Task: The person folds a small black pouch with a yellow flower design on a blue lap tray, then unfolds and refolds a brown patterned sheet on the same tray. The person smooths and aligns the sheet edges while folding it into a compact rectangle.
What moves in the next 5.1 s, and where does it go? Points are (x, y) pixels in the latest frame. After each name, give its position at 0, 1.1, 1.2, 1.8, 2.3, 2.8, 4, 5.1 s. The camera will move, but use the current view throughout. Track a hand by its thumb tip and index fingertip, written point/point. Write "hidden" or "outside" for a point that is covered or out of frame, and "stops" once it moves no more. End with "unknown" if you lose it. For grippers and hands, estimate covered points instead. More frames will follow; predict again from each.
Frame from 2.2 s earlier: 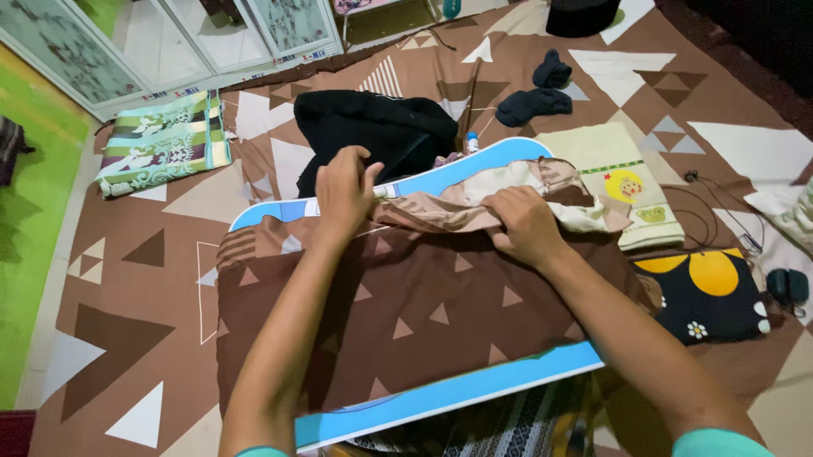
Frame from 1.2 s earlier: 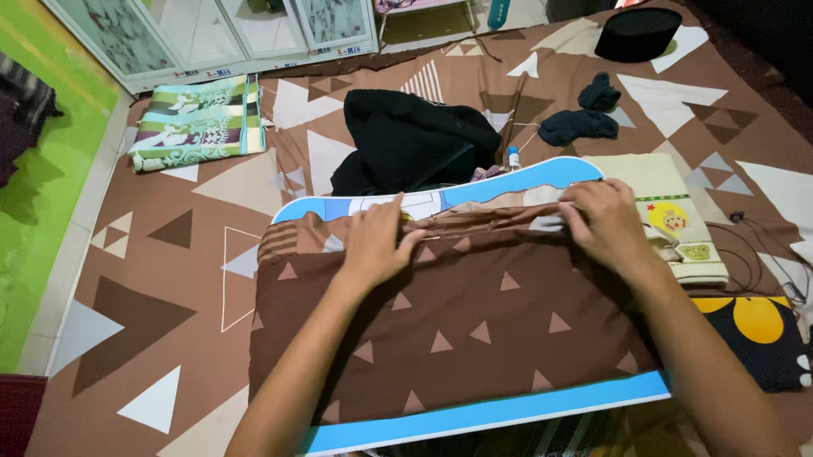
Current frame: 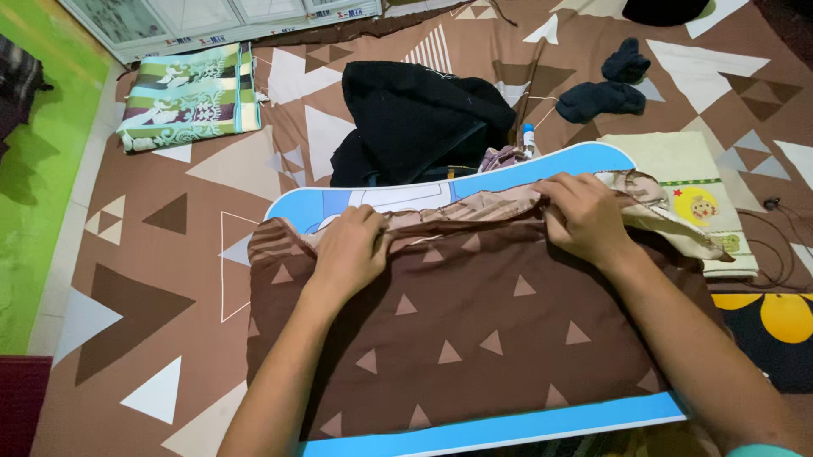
brown triangle-patterned sheet: (467, 311) (472, 309) (468, 302) stops
left hand: (389, 235)/(385, 224) (468, 283)/(468, 234) (475, 283)/(476, 227) (557, 242)/(552, 196) (571, 233)/(560, 183) (582, 246)/(588, 188) (569, 237)/(567, 191) (363, 257)/(343, 214)
right hand: (553, 205)/(536, 185) (528, 244)/(528, 235) (532, 241)/(532, 232) (634, 189)/(638, 169) (656, 175)/(670, 178) (663, 180)/(668, 185) (673, 149)/(667, 161) (565, 226)/(556, 187)

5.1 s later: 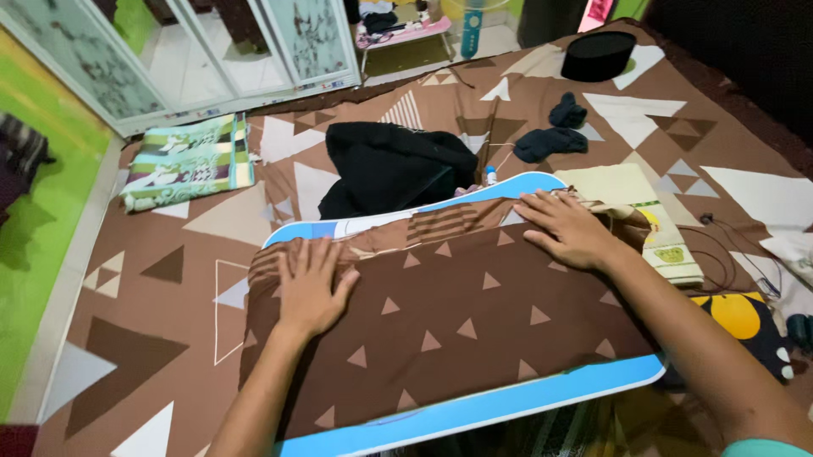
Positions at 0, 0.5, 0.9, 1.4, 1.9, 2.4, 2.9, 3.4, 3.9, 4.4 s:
brown triangle-patterned sheet: (451, 305) (454, 318) (452, 304) (444, 311) (460, 302) (455, 304) (432, 315) (425, 322) (453, 329) (469, 324)
left hand: (358, 276)/(339, 241) (406, 314)/(390, 273) (327, 292)/(301, 259) (262, 318)/(279, 319) (269, 380)/(300, 383) (223, 412)/(230, 410) (182, 454)/(233, 405) (234, 410)/(260, 391) (352, 394)/(355, 349) (390, 410)/(391, 359)
right hand: (528, 236)/(516, 205) (481, 289)/(466, 250) (537, 237)/(532, 207) (557, 226)/(565, 201) (423, 307)/(405, 274) (408, 310)/(391, 273) (381, 308)/(370, 261) (280, 381)/(270, 328) (330, 256)/(316, 268) (342, 277)/(335, 279)

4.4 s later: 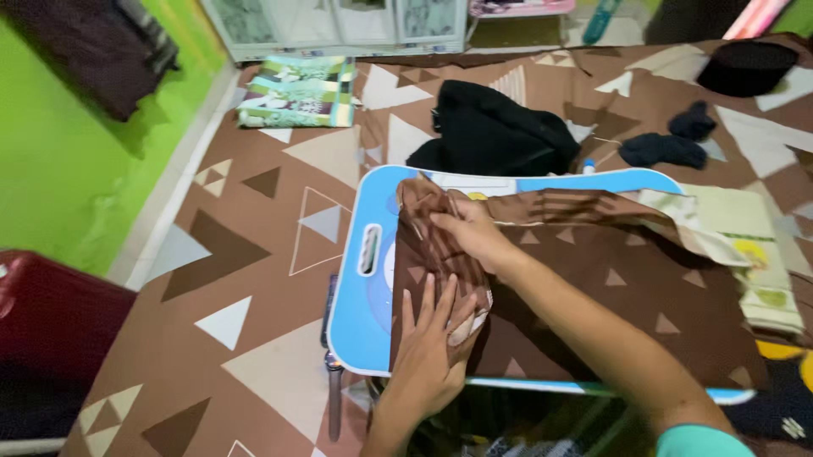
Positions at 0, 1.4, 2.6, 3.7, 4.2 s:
brown triangle-patterned sheet: (559, 289) (593, 300) (587, 297) (575, 286) (569, 288)
left hand: (466, 341)/(477, 297) (499, 340)/(473, 293) (523, 374)/(471, 302) (635, 328)/(648, 298) (689, 253)/(700, 222)
right hand: (436, 216)/(428, 217) (471, 275)/(462, 239) (467, 297)/(449, 262) (737, 387)/(713, 367) (798, 366)/outside

